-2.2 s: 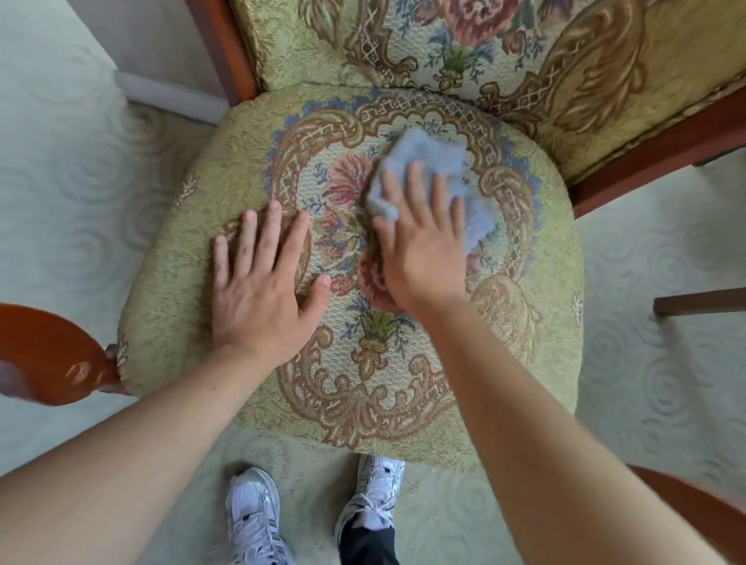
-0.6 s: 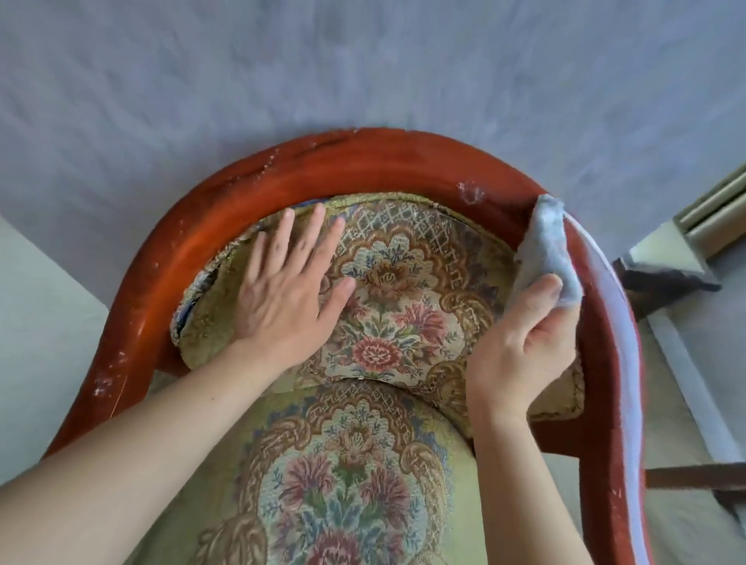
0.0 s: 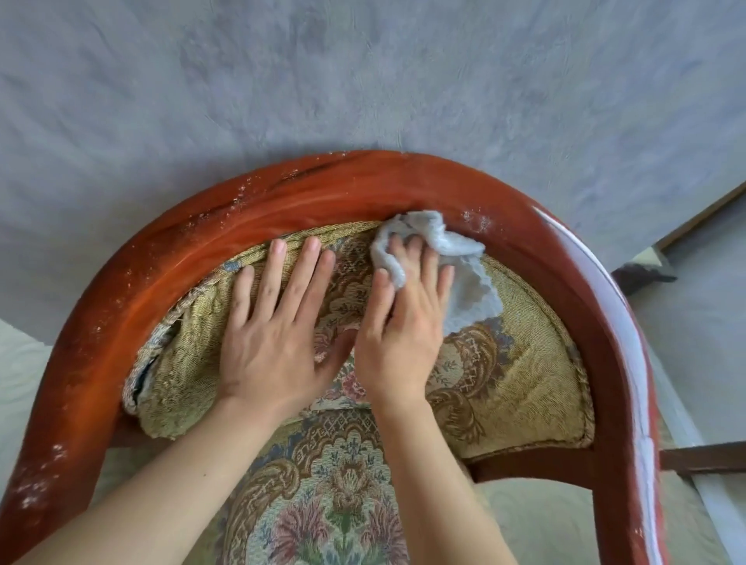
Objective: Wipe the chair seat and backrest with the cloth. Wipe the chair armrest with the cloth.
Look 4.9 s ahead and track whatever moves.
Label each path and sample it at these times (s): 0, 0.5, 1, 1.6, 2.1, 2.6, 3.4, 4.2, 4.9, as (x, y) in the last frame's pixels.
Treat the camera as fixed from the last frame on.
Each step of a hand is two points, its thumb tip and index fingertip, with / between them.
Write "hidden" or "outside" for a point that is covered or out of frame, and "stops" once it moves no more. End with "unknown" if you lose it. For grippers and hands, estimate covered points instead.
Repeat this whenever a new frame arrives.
small grey-blue cloth: (441, 263) (508, 287) (412, 256) (385, 252) (555, 326) (376, 268) outside outside outside
left hand: (344, 333)/(319, 254) (346, 333)/(317, 256) (344, 335)/(316, 256) (338, 346)/(316, 263) (345, 344)/(319, 262) (333, 361)/(312, 270) outside outside outside
right hand: (386, 272)/(398, 238) (485, 313)/(493, 284) (389, 293)/(394, 256) (350, 285)/(356, 253) (525, 321)/(528, 318) (332, 292)/(325, 295) outside outside outside

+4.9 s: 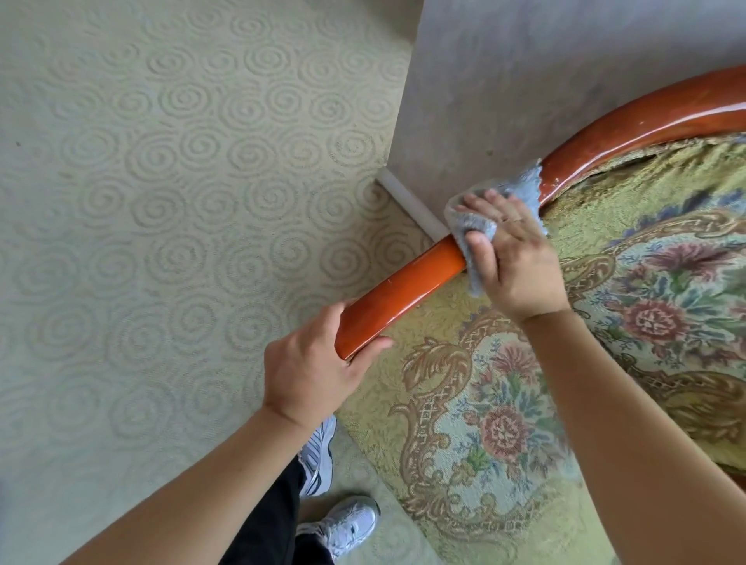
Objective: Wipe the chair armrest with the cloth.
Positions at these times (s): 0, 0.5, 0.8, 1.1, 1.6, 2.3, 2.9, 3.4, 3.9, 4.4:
small grey-blue cloth: (495, 215) (460, 238) (512, 195) (601, 131) (581, 141) outside outside (540, 177) outside (545, 171)
left hand: (392, 338)/(348, 307) (407, 318)/(357, 312) (475, 271)/(423, 258) (479, 267)/(425, 263) (485, 263)/(431, 268) (486, 262)/(433, 273) (493, 262)/(435, 274) (491, 267)/(434, 271) (494, 262)/(435, 273) (491, 268)/(434, 272)
right hand: (479, 226)/(474, 209) (442, 261)/(427, 237) (494, 231)/(483, 208) (575, 164)/(572, 138) (535, 172)/(532, 153) outside outside (501, 212)/(500, 187) outside (501, 202)/(501, 179)

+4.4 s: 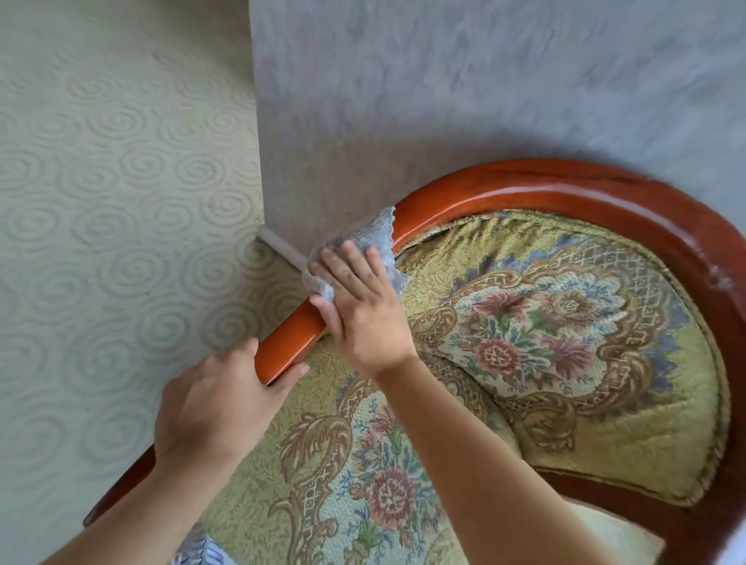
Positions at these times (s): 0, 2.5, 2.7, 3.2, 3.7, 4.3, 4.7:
small grey-blue cloth: (356, 256) outside outside (683, 203) (693, 201) outside (703, 206)
left hand: (312, 364)/(259, 375) (613, 210)/(564, 181) (602, 218)/(564, 181) (592, 220)/(562, 177) (598, 212)/(553, 183) (609, 212)/(555, 179) (613, 212)/(556, 182)
right hand: (317, 292)/(321, 265) outside outside (628, 217)/(649, 187) (638, 196)/(657, 177) outside (642, 212)/(673, 185)

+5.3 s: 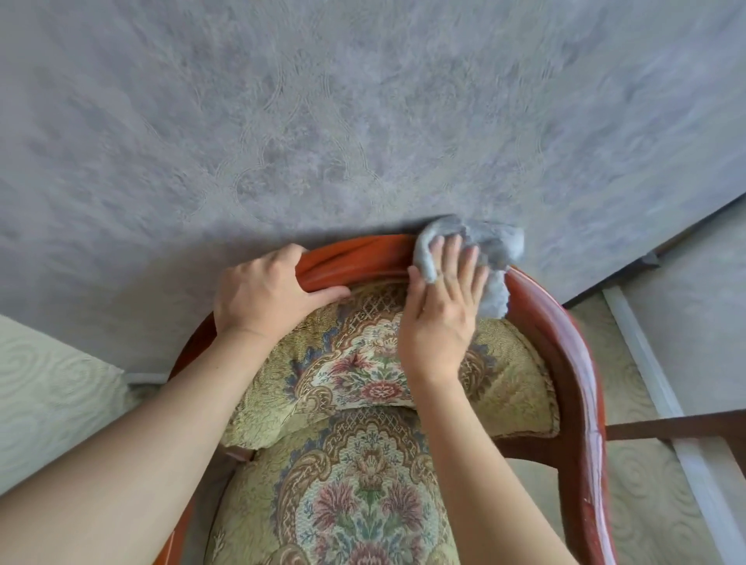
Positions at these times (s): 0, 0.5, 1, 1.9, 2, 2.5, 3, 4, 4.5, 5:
small grey-blue cloth: (469, 256) (539, 293) (363, 250) (684, 335) (692, 351) (615, 397) (611, 417) outside (607, 433) (611, 478)
left hand: (351, 287)/(302, 261) (350, 287)/(302, 258) (336, 287)/(293, 275) (468, 338)/(472, 258) (512, 359)/(522, 278) (566, 372)/(544, 317) (567, 371)/(543, 319) (573, 384)/(553, 326) (566, 384)/(555, 329) (564, 379)/(551, 325)
right hand: (423, 268)/(445, 242) (519, 298)/(535, 274) (337, 289)/(336, 252) outside/(696, 343) outside/(707, 357) (611, 402)/(574, 385) (594, 427)/(598, 402) (588, 534)/(610, 521) (572, 423)/(599, 407) (572, 453)/(599, 438)

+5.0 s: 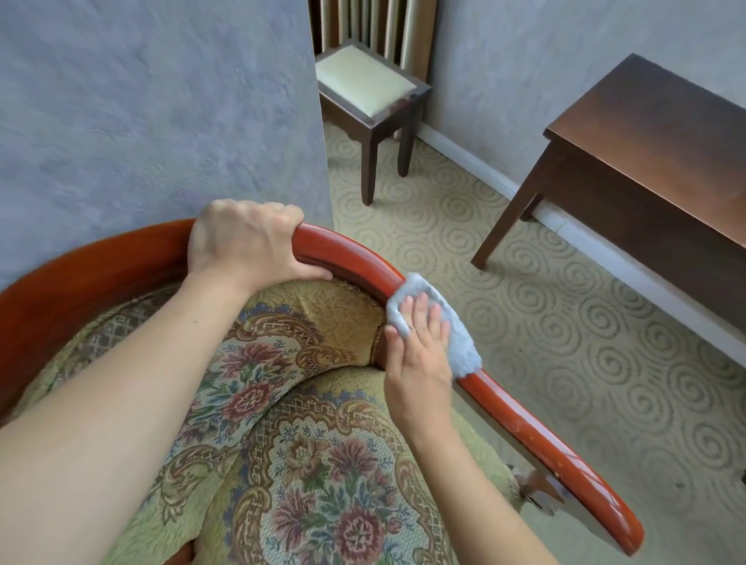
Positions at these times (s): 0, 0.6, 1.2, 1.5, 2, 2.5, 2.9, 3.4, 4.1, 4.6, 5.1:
small grey-blue cloth: (432, 323) (479, 370) (457, 331) (605, 384) (624, 513) (501, 407) (603, 497) (494, 395) (575, 469) (478, 376) (526, 432)
left hand: (334, 280)/(280, 244) (338, 279)/(282, 243) (379, 308)/(366, 248) (454, 394)/(447, 337) (456, 394)/(442, 343) (460, 374)/(448, 347) (453, 395)/(442, 345) (443, 375)/(469, 325) (424, 354)/(409, 303) (412, 343)/(411, 305) (408, 345)/(408, 304)
right hand: (393, 329)/(409, 296) (446, 393)/(455, 359) (472, 318)/(446, 346) (658, 388)/(596, 410) (592, 512)/(606, 479) (463, 393)/(476, 363) (593, 505)/(603, 472) (461, 375)/(475, 343) (543, 432)/(550, 412) (446, 368)/(470, 337) (464, 400)/(512, 386)

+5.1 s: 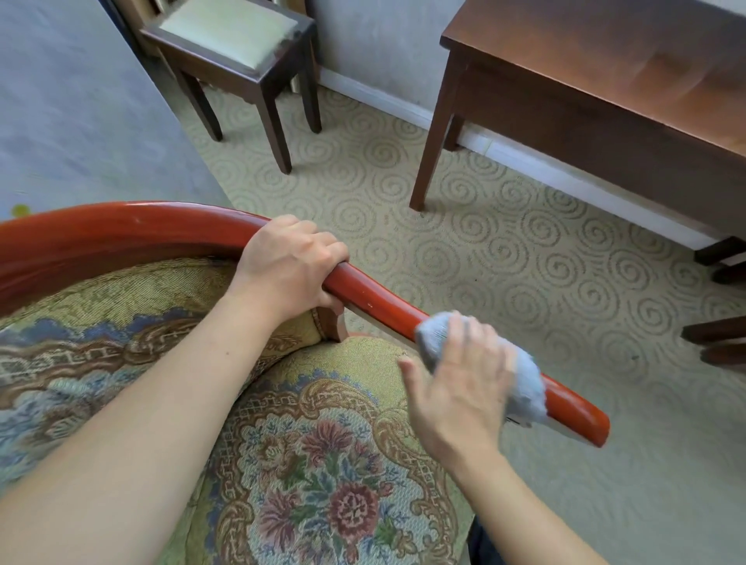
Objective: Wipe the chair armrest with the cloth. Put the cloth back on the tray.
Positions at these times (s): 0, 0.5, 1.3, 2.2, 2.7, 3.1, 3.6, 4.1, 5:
small grey-blue cloth: (480, 363) (513, 375) (414, 320) (420, 323) (484, 364) (451, 335) (603, 431) outside hidden
left hand: (339, 311)/(328, 266) (339, 306)/(330, 262) (343, 295)/(328, 268) (343, 305)/(332, 264) (347, 308)/(334, 263) (348, 306)/(334, 264) (415, 336)/(395, 289) outside unknown
right hand: (410, 352)/(459, 320) (467, 388)/(497, 347) (373, 325)/(398, 277) (378, 329)/(404, 281) (434, 358)/(461, 319) (419, 337)/(435, 299) (617, 412)/(598, 425) outside unknown

